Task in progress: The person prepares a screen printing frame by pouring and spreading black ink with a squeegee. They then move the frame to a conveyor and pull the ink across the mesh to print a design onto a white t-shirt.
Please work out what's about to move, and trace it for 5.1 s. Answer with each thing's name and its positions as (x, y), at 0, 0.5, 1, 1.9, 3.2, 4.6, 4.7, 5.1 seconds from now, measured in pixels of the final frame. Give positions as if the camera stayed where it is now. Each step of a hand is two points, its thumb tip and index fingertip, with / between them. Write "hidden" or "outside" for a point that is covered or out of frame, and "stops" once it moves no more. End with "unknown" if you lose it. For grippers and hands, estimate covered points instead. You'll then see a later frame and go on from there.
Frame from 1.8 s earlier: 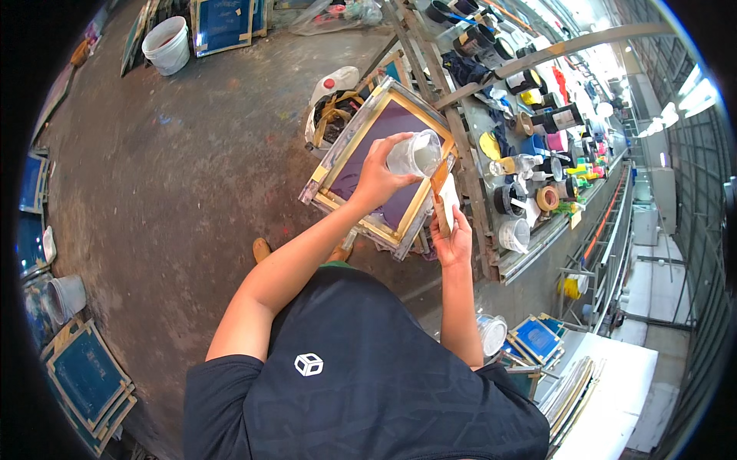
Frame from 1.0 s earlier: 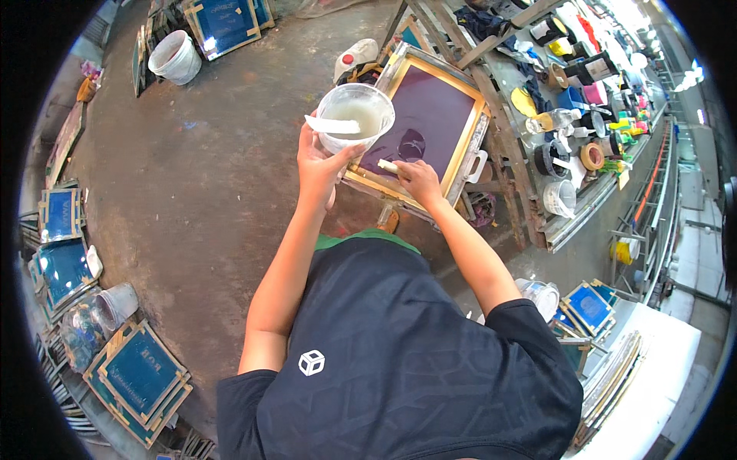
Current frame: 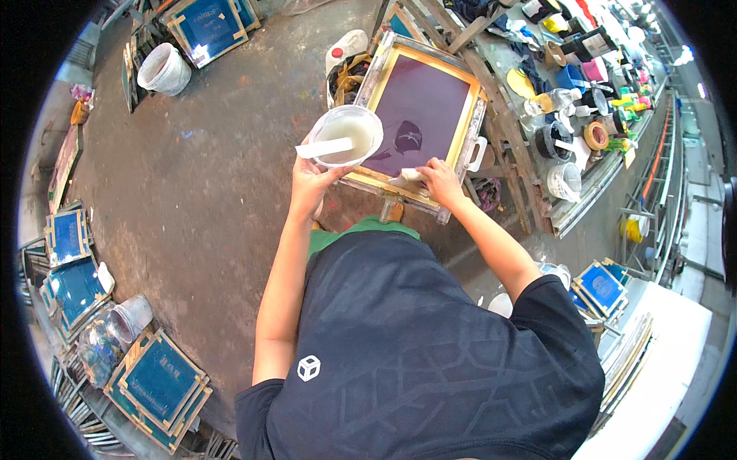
clear plastic cup with white spatula: (344, 138) (334, 187) (382, 177) (435, 129) (420, 134) (313, 138) stops
wooden squeegee with orange blade: (410, 177) (402, 170) (423, 154) (489, 152) (482, 147) (383, 169) stops
left hand: (353, 169)/(324, 128) (341, 211)/(316, 179) (377, 198)/(370, 160) (447, 147)/(422, 111) (424, 163)/(402, 116) (326, 162)/(285, 131) stops
right hand: (426, 181)/(417, 170) (403, 168)/(397, 154) (436, 147)/(428, 135) (495, 177)/(509, 164) (491, 170)/(513, 153) (392, 176)/(384, 164) (388, 175)/(380, 163) (394, 173)/(382, 170)

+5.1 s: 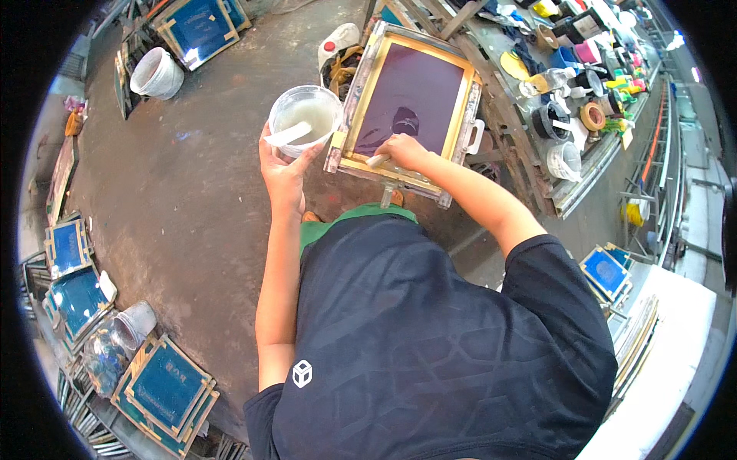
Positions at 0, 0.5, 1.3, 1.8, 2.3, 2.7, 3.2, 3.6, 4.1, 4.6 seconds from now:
clear plastic cup with white spatula: (305, 120) (349, 129) (365, 175) (437, 94) (433, 63) (419, 60) (405, 58) (424, 84) (415, 74) (358, 39)
wooden squeegee with orange blade: (379, 160) (410, 163) (415, 148) (517, 99) (516, 91) (512, 92) (519, 94) (509, 103) (504, 109) (454, 123)
left hand: (321, 148)/(278, 119) (357, 160)/(323, 122) (368, 194)/(353, 158) (445, 118)/(418, 77) (456, 83)/(418, 42) (442, 82)/(397, 38) (425, 91)/(379, 49) (439, 119)/(403, 64) (435, 109)/(393, 52) (384, 76)/(324, 33)
right hand: (391, 158)/(379, 156) (423, 172)/(415, 161) (423, 139)/(413, 135) (520, 129)/(540, 113) (516, 118)/(533, 100) (524, 119)/(530, 99) (525, 121)/(538, 103) (524, 126)/(539, 107) (513, 130)/(525, 113) (462, 132)/(469, 114)

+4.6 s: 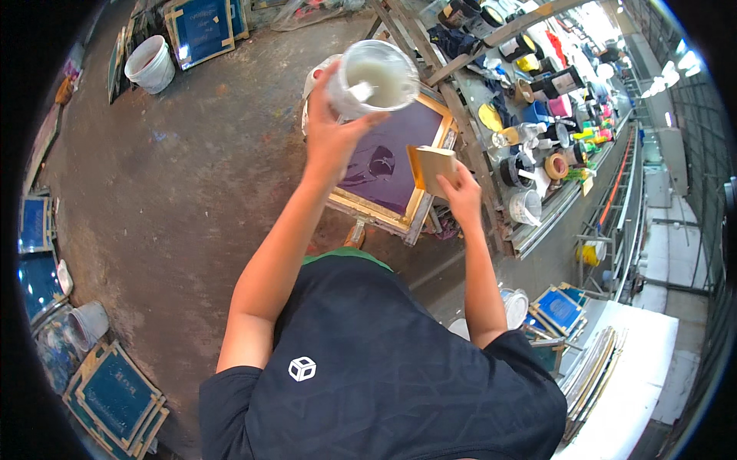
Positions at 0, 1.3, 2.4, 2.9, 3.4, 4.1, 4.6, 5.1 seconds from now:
clear plastic cup with white spatula: (373, 80) (305, 141) (337, 130) (324, 143) (326, 179) (381, 126) (319, 135) (303, 155)
wooden squeegee with orange blade: (433, 169) (335, 183) (383, 207) (364, 195) (384, 162) (427, 156) (402, 172) (349, 189)
left hand: (389, 120)/(343, 66) (308, 174)/(262, 145) (322, 162)/(280, 125) (314, 177)/(269, 144) (325, 205)/(294, 169) (382, 147)/(349, 107) (314, 163)/(274, 126) (299, 188)/(258, 156)
right hand: (439, 177)/(448, 161) (347, 179)/(338, 177) (391, 213)/(390, 202) (366, 195)/(366, 184) (395, 159)/(386, 149) (439, 175)/(440, 161) (411, 183)/(408, 167) (359, 198)/(353, 188)

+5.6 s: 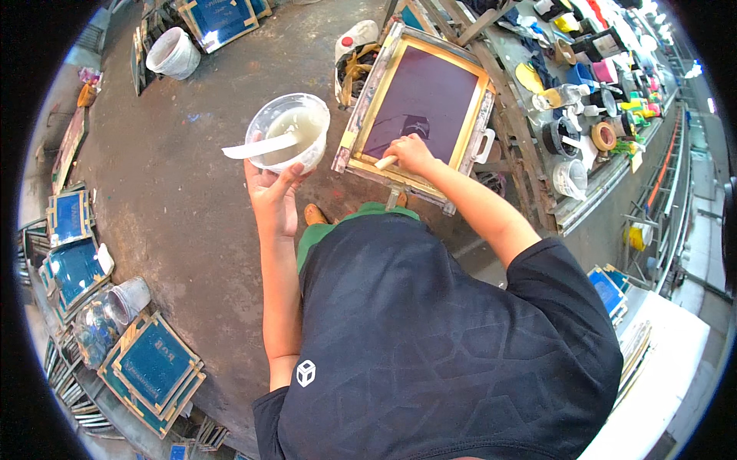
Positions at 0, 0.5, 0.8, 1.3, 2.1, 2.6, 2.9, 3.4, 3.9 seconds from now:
clear plastic cup with white spatula: (288, 135) (300, 137) (323, 154) (413, 127) (496, 87) (522, 49) stops
wooden squeegee with orange blade: (387, 162) (410, 174) (424, 158) (447, 157) (514, 235) (484, 261) (474, 174) (360, 111) (347, 116)
left hand: (300, 165)/(259, 135) (310, 169)/(271, 136) (329, 185)/(303, 144) (410, 153)/(392, 111) (487, 104)/(472, 73) (492, 71)/(482, 39) (443, 152)/(443, 155) (348, 109)/(345, 105) (340, 100)/(340, 109)
right hand: (397, 160)/(387, 160) (420, 181)/(416, 168) (429, 158)/(425, 151) (452, 183)/(463, 162) (509, 246)/(518, 240) (497, 279)/(491, 269) (479, 198)/(473, 189) (406, 181)/(401, 179) (422, 235)/(418, 231)

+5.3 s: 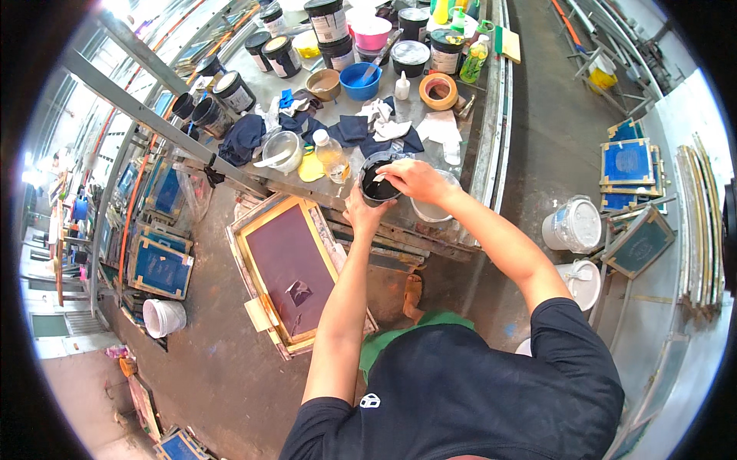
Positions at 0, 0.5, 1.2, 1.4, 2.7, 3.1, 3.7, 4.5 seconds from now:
plastic cup of black ink: (381, 179) (349, 252) (301, 311) (304, 314) (304, 308) (306, 310) (304, 305) hidden
white ink-stained stirring spatula: (379, 177) (347, 257) (320, 313) (303, 306) (329, 292) (333, 297) (327, 282) (325, 299)
left hand: (393, 205)/(356, 180) (369, 272)/(335, 245) (332, 319)/(296, 292) (332, 323)/(298, 294) (336, 320)/(301, 289) stops
right hand: (387, 181)/(381, 173) (367, 261)/(356, 259) (341, 309)/(326, 316) (327, 302)/(309, 307) (336, 290)/(335, 286) (336, 290)/(334, 286) (333, 283)/(334, 280) (329, 291)/(328, 288)

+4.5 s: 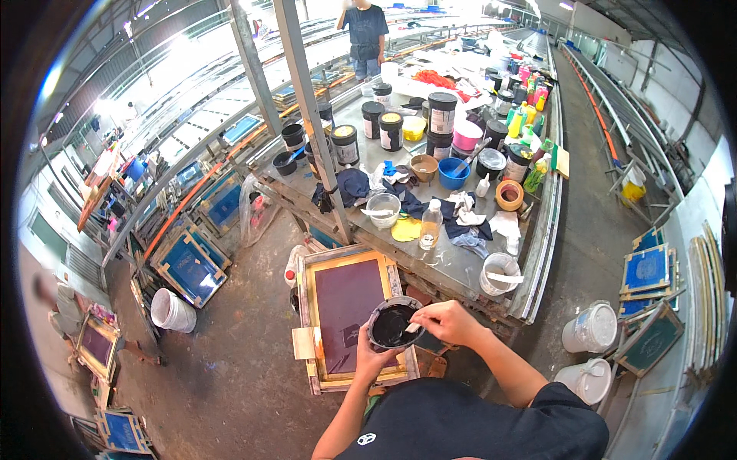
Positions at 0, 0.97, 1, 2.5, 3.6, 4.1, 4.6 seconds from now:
plastic cup of black ink: hidden (393, 322) (393, 321) (419, 332) (389, 340) stops
white ink-stained stirring spatula: (413, 327) (397, 308) (392, 316) (430, 309) (403, 321) (400, 331) (401, 329)
clear plastic bottle of yellowish liquid: (431, 225) (431, 225) (431, 225) (431, 225) (440, 316) (426, 322) (425, 323)
right hand: (419, 320)/(415, 319) (410, 319)/(404, 313) (407, 328)/(400, 322) (433, 252)/(440, 230) (449, 336)/(446, 316) (435, 329)/(430, 324) (445, 333)/(441, 307)

